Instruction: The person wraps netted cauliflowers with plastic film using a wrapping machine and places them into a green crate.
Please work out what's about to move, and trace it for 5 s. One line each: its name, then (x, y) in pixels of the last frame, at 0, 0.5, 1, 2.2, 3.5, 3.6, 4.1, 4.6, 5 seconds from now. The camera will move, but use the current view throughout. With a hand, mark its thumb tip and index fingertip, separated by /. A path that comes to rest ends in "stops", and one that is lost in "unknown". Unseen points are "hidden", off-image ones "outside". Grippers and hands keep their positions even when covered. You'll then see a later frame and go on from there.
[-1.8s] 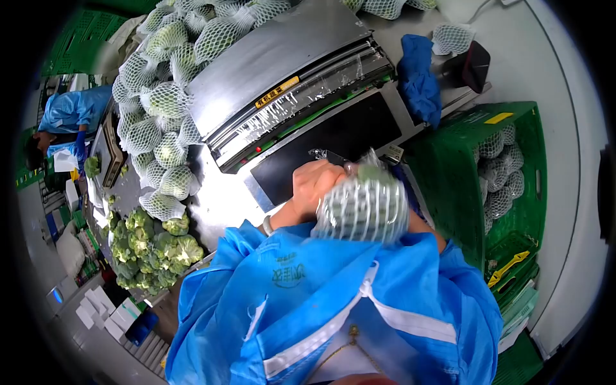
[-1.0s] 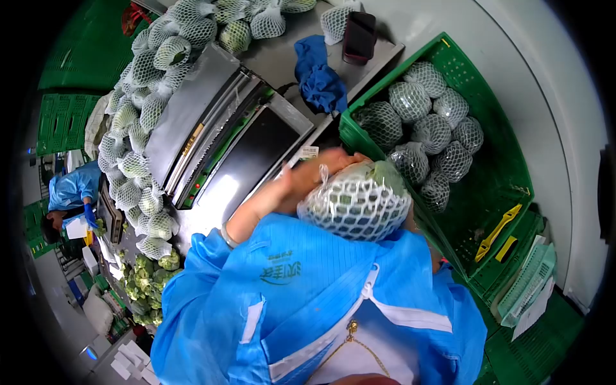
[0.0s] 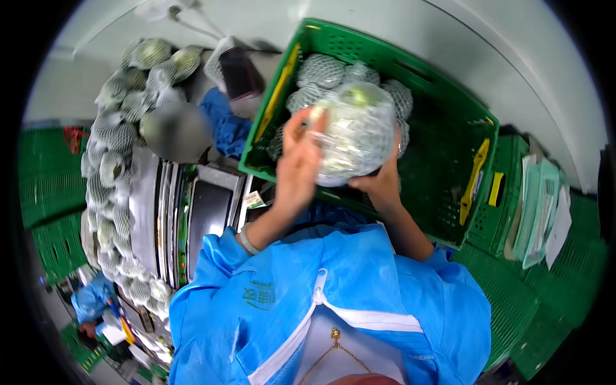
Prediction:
cauliflower in white foam net: (352, 132) (427, 114) (421, 107) hidden hidden hidden hidden hidden hidden
cauliflower in white foam net: hidden hidden hidden (118, 280) (126, 224) (135, 220) stops
left hand: (321, 144)/(327, 118) (393, 155)/(398, 132) (269, 178)/(264, 152) (117, 296)/(117, 294) (120, 237)/(130, 226) (128, 236)/(130, 232) (161, 267)/(162, 271) (107, 280)/(106, 278) (134, 237)/(126, 229)
right hand: (344, 185)/(390, 117) (423, 130)/(446, 104) (419, 124)/(431, 97) (162, 253)/(158, 253) (127, 236)/(114, 211) (135, 228)/(126, 205) (164, 191)/(167, 180) (95, 200)/(97, 203) (127, 206)/(134, 197)

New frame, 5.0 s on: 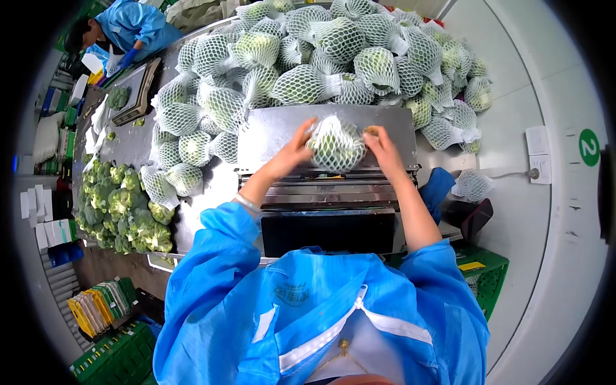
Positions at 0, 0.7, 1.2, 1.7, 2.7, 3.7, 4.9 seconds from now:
cauliflower in white foam net: (337, 145) (338, 244) (339, 253) (330, 305) (453, 362) (457, 358) hidden
cauliflower in white foam net: (223, 106) (223, 106) (223, 106) (223, 106) (223, 106) (223, 106) (253, 113)
left hand: (321, 152)/(315, 121) (314, 240)/(320, 247) (311, 233)/(304, 235) (350, 263)/(339, 269) (459, 345)/(453, 337) unknown
right hand: (365, 134)/(367, 133) (361, 246)/(368, 253) (369, 236)/(375, 245) (331, 287)/(329, 278) (442, 369)/(464, 363) (468, 329)/(479, 326) (324, 199)/(315, 183)

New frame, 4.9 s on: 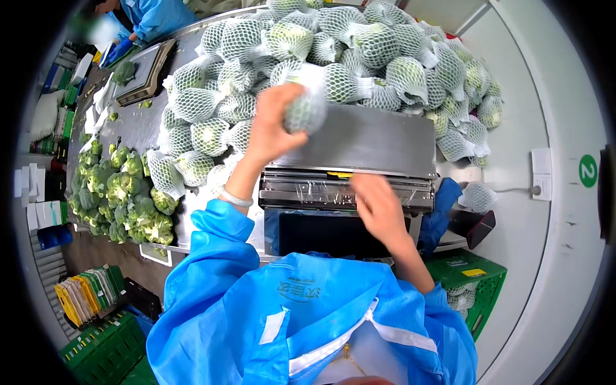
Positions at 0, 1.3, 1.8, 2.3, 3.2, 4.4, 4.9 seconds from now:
cauliflower in white foam net: (303, 104) (386, 151) (366, 142) (359, 217) (355, 240) (422, 321) (442, 359)
left hand: (301, 129)/(302, 90) (311, 192)/(303, 200) (356, 123)/(355, 112) (357, 191)/(355, 200) (332, 225)/(329, 226) (447, 285)/(442, 286) (455, 362)/(460, 354)
right hand: (361, 200)/(355, 183) (444, 204)/(439, 208) (393, 143)/(392, 138) (396, 227)/(385, 222) (382, 231)/(385, 236) (433, 367)/(446, 346) (443, 368)/(452, 362)

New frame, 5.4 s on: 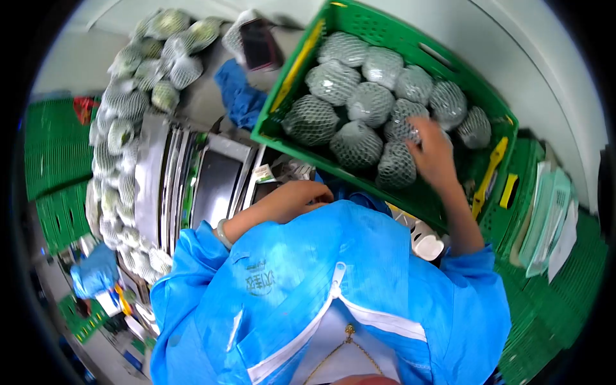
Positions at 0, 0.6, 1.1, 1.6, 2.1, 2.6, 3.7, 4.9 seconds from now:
cauliflower in white foam net: (164, 261) (164, 261) (166, 259) (146, 260) (135, 207) (137, 189) (143, 177) (199, 213)
left hand: (330, 209)/(332, 203) (237, 243)/(243, 236) (176, 260)/(159, 249) (140, 273)/(143, 267) (127, 208)/(128, 204) (138, 207)/(139, 202) (129, 184)/(131, 184) (187, 241)/(198, 243)
right hand: (409, 142)/(411, 120) (266, 200)/(267, 200) (227, 214)/(226, 212) (168, 237)/(160, 234) (136, 198)/(132, 177) (139, 183)/(134, 168) (145, 158)/(150, 153) (200, 178)/(213, 178)

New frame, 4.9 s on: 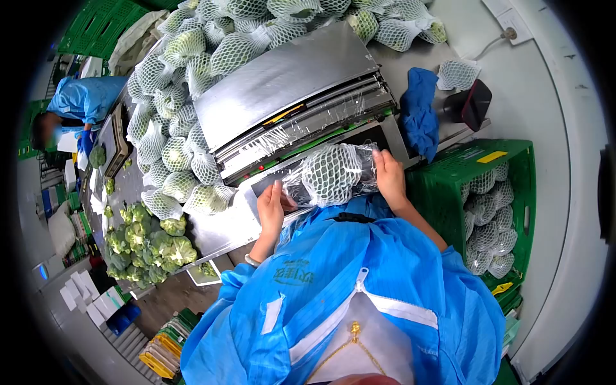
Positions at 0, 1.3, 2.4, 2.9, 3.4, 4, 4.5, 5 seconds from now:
cauliflower in white foam net: (332, 174) (383, 266) (485, 273) (490, 268) hidden hidden hidden hidden
cauliflower in white foam net: (207, 199) (207, 199) (207, 199) (207, 199) (207, 199) (176, 200) (280, 78) (272, 85)
left hand: (276, 182)/(286, 194) (448, 244)/(443, 248) (477, 270)/(490, 271) (504, 276)/(512, 269) (200, 188)/(177, 189) (175, 213)/(178, 199) (276, 79)/(265, 52) (250, 150)/(244, 156)
right hand: (374, 151)/(380, 161) (450, 288)/(438, 266) (488, 285)/(505, 284) (493, 273)/(506, 272) (422, 219)/(419, 212) (328, 204)/(319, 197) (308, 96)/(293, 58) (356, 101)/(368, 95)

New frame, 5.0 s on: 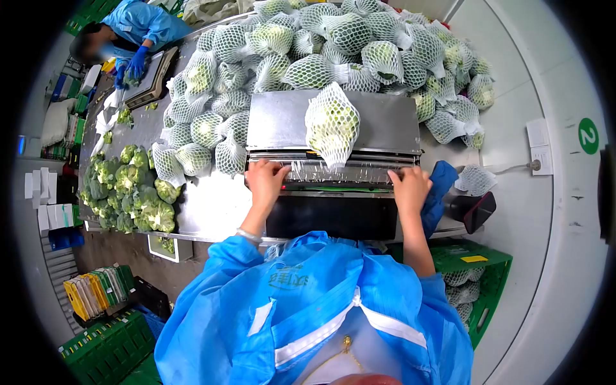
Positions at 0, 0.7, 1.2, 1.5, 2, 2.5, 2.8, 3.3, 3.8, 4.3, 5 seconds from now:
cauliflower in white foam net: (333, 123) (341, 115) (345, 153) (340, 206) (346, 218) (342, 260) (323, 310) (361, 358) (418, 353) (421, 367) (424, 351)
left hand: (286, 167)/(277, 169) (313, 102)/(315, 100) (328, 137)/(326, 149) (318, 190)/(323, 204) (306, 202)/(298, 210) (334, 240)/(328, 236) (339, 269)/(329, 264) (399, 317)/(398, 316) (435, 332)/(434, 340) (415, 349)/(426, 347) (432, 350)/(444, 347)
right hand: (393, 173)/(404, 172) (364, 103)/(369, 104) (371, 143)/(358, 147) (365, 215)/(373, 226) (383, 210)/(387, 222) (349, 248)/(349, 236) (338, 306)/(333, 290) (392, 353)/(401, 354) (415, 382)/(435, 368) (411, 375)/(432, 369) (418, 355)/(437, 353)

